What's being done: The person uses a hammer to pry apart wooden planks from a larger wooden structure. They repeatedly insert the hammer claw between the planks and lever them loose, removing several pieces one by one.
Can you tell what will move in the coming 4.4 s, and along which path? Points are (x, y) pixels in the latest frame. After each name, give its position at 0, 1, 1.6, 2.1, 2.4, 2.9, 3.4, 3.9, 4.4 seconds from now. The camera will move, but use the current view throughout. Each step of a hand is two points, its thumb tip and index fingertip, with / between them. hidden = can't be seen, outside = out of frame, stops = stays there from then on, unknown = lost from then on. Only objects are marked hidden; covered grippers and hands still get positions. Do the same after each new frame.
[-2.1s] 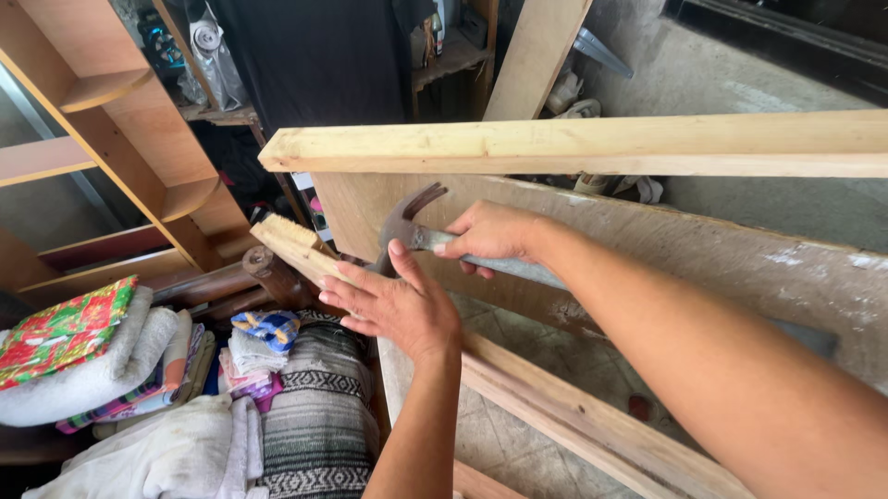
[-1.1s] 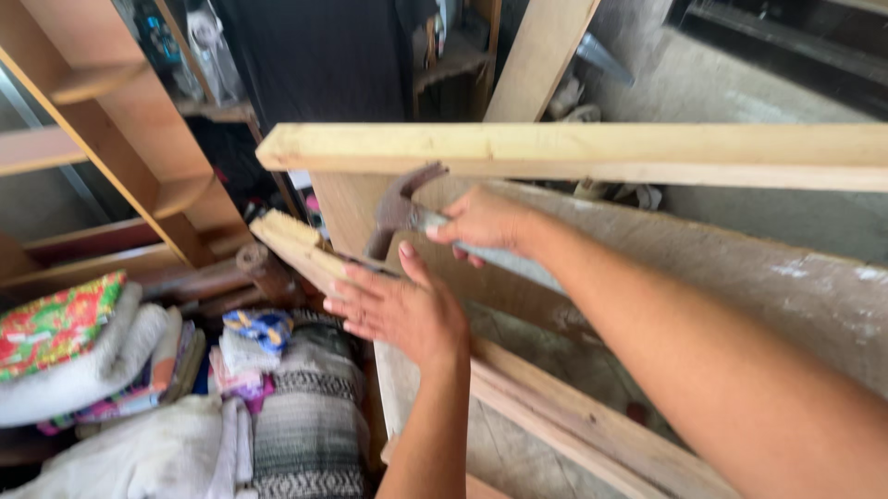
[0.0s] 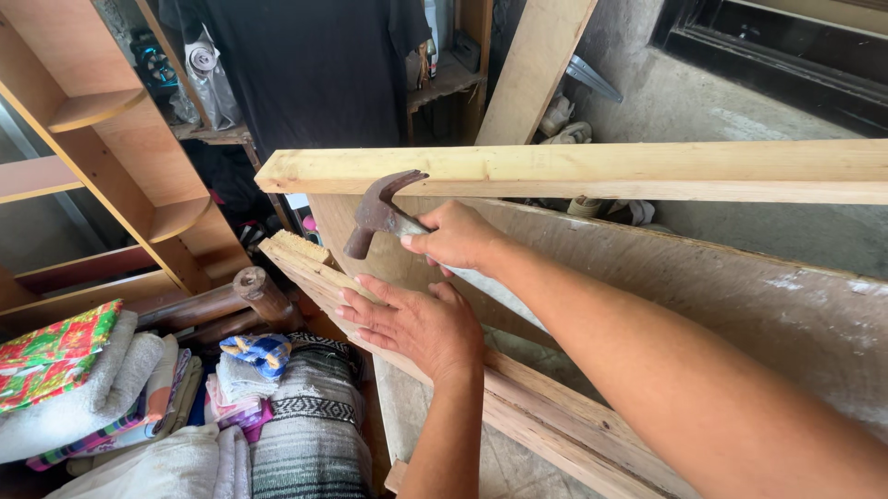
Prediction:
claw hammer: (423, 238) (415, 235) (426, 241) (540, 275) (610, 320) (610, 321) (609, 321) (647, 332) (650, 338)
panel of joined wooden planks: (534, 416) (532, 420) (539, 421) (556, 426) (590, 446) (581, 438) (555, 426) (550, 430) (561, 427)
left hand: (438, 281)/(353, 280) (439, 284)/(360, 274) (445, 286)/(363, 278) (437, 287)/(364, 270) (438, 277)/(368, 266) (437, 264)/(374, 264) (447, 257)/(425, 240) (454, 255)/(429, 245) (487, 264)/(470, 254)
right hand: (401, 244)/(406, 251) (401, 240)/(409, 253) (414, 248)/(419, 258) (516, 289)/(529, 295) (584, 338)/(594, 342) (596, 342)/(595, 343) (583, 334)/(611, 347) (626, 349)/(637, 342) (632, 344)/(650, 369)

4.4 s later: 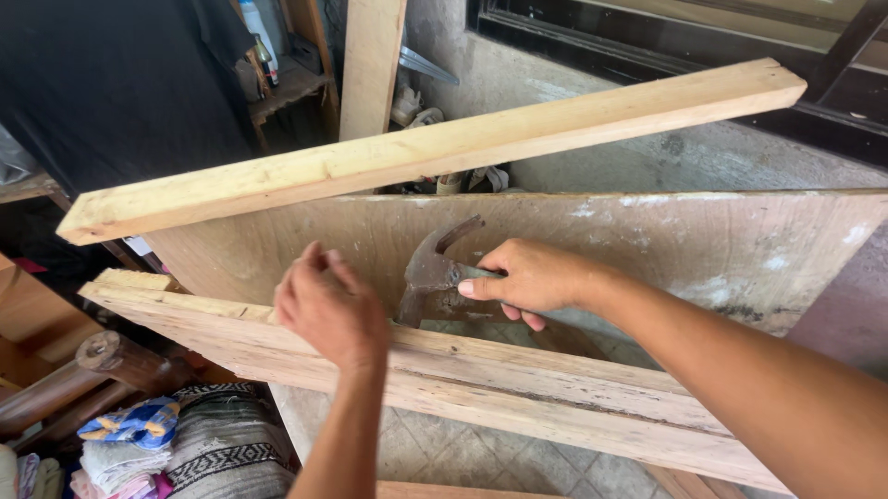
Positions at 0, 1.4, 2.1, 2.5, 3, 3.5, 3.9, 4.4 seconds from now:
claw hammer: (479, 277) (584, 295) (635, 278) (666, 296) (710, 304) (711, 336) (789, 341) (857, 342)
panel of joined wooden planks: (437, 378) (435, 365) (494, 375) (523, 385) (529, 389) (545, 392) (588, 399) (589, 402)
left hand: (331, 253)/(315, 249) (489, 238)/(452, 216) (545, 246)/(506, 219) (592, 251)/(547, 223) (597, 254)/(554, 229) (612, 254)/(567, 228) (760, 278)/(699, 241) (737, 270)/(676, 241)
right hand: (463, 287)/(488, 303) (557, 296)/(589, 312) (606, 282)/(630, 301) (644, 293)/(664, 315) (682, 308)/(691, 325) (724, 407)/(701, 315) (776, 381)/(760, 351) (827, 362)/(823, 362)

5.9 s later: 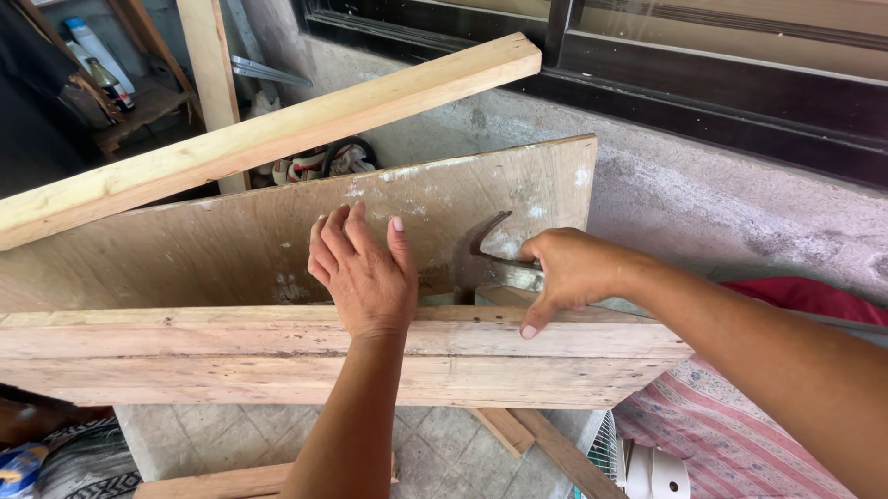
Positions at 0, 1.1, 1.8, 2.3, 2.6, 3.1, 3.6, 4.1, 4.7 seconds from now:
claw hammer: (530, 277) (672, 246) (666, 263) (676, 256) (699, 229) (697, 264) (690, 257) (697, 253) (710, 237)
panel of joined wooden planks: (291, 358) (332, 358) (349, 358) (358, 358) (355, 362) (364, 362) (366, 358) stops
left hand: (397, 222)/(358, 204) (506, 218)/(461, 198) (583, 219)/(534, 196) (602, 223)/(541, 199) (602, 225)/(540, 200) (601, 226)/(539, 201) (599, 226)/(543, 198) stops
right hand: (530, 337)/(528, 280) (640, 270)/(667, 274) (635, 290)/(663, 291) (649, 279)/(629, 258) (663, 254)/(653, 243) (674, 282)/(656, 270) (661, 279)/(640, 254) (665, 269)/(650, 266) (682, 265)/(678, 269)

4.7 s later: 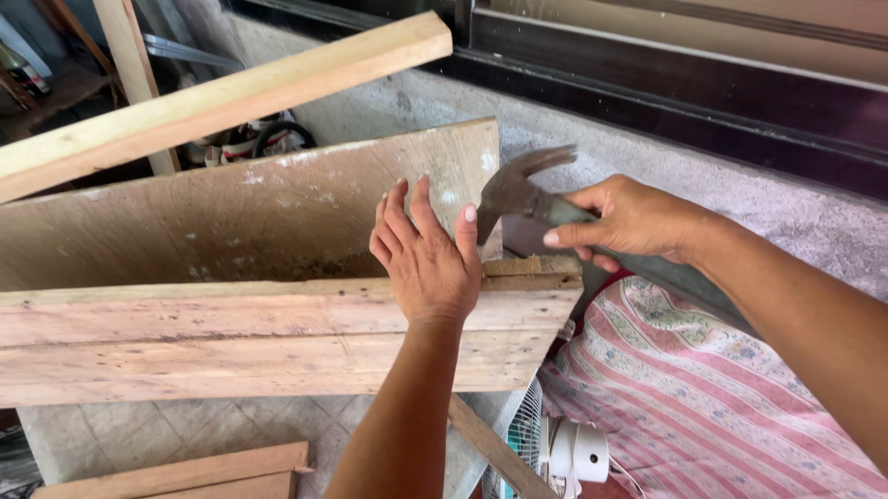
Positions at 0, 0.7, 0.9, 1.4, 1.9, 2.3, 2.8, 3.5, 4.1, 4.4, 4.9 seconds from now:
claw hammer: (576, 220) (565, 252) (558, 253) (556, 248) (591, 247) (618, 248) (604, 254) (610, 255) (623, 254) (625, 241) (631, 250)
panel of joined wooden planks: (215, 341) (224, 351) (222, 346) (238, 358) (328, 326) (321, 342) (335, 335) (329, 341) stops
left hand: (468, 212)/(420, 181) (488, 227)/(441, 190) (500, 226)/(450, 191) (491, 221)/(437, 193) (497, 225)/(437, 190) (490, 218)/(427, 210) (526, 215)/(451, 196) (527, 214)/(451, 197) (522, 217)/(446, 196) (497, 224)/(436, 205) (495, 225)/(441, 203)
right hand: (548, 248)/(554, 252) (526, 277)/(550, 283) (522, 276)/(546, 283) (528, 277)/(546, 281) (550, 259)/(556, 261) (586, 260)/(587, 263) (582, 268)/(586, 267) (587, 262)/(590, 265) (594, 264)/(589, 264) (604, 250)/(593, 244) (609, 261)/(597, 258)

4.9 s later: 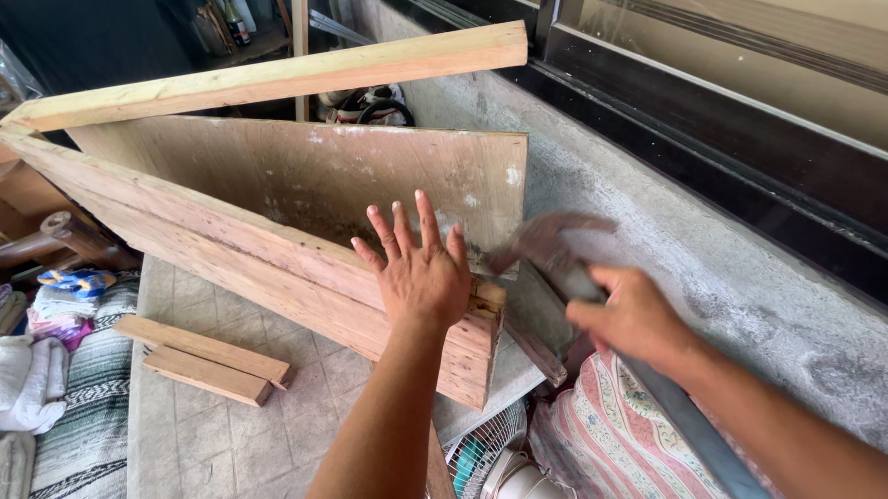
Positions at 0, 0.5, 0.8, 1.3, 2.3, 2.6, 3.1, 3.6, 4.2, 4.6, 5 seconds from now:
claw hammer: (599, 308) (591, 311) (606, 310) (605, 319) (626, 321) (629, 307) (627, 341) (593, 349) (562, 369) (568, 384) (566, 368)
panel of joined wooden planks: (257, 266) (254, 265) (252, 269) (255, 269) (256, 266) (257, 266) (260, 265) (261, 265) (245, 241) (257, 245) (288, 239)
left hand: (454, 230)/(416, 194) (458, 227)/(420, 191) (460, 226)/(420, 190) (463, 226)/(425, 189) (472, 223)/(433, 186) (466, 226)/(428, 191) (466, 227)/(428, 192) (462, 226)/(425, 193) (505, 238)/(480, 227) (441, 279)/(422, 198) (398, 276)/(334, 250)
right hand: (568, 310)/(561, 302) (565, 315)/(558, 302) (574, 309)/(569, 297) (571, 321)/(562, 311) (594, 325)/(594, 325) (601, 309)/(598, 303) (593, 337)/(594, 341) (535, 348)/(557, 277) (504, 338)/(518, 301) (502, 329)/(526, 302) (508, 315)/(530, 295)

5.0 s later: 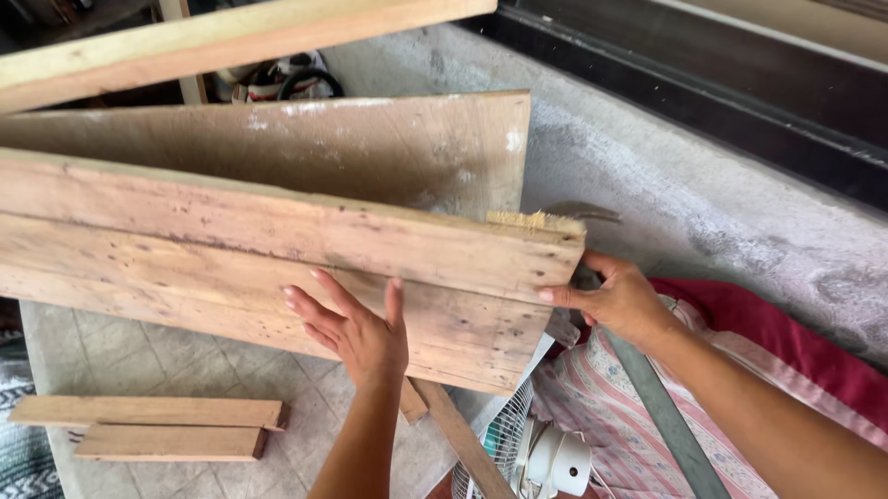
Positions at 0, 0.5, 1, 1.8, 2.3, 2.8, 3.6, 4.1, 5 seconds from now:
claw hammer: (617, 340) (616, 324) (613, 338) (616, 351) (595, 366) (590, 375) (594, 377) (603, 377) (587, 392)
panel of joined wooden planks: (257, 263) (291, 263) (297, 269) (284, 284) (269, 271) (274, 265) (278, 272) (275, 271) (289, 266)
left hand: (407, 280)/(318, 264) (516, 347)/(461, 271) (508, 350)/(456, 277) (478, 331)/(440, 260) (498, 251)/(433, 213) (497, 246)/(436, 216) (495, 259)/(432, 233) (360, 292)/(298, 334) (381, 348)/(403, 363)
right hand: (546, 299)/(552, 270) (543, 282)/(554, 260) (539, 273)/(546, 259) (541, 285)/(547, 279) (538, 298)/(539, 305) (543, 285)/(536, 299) (544, 297)/(543, 318) (531, 322)/(543, 301) (526, 350)/(527, 323)

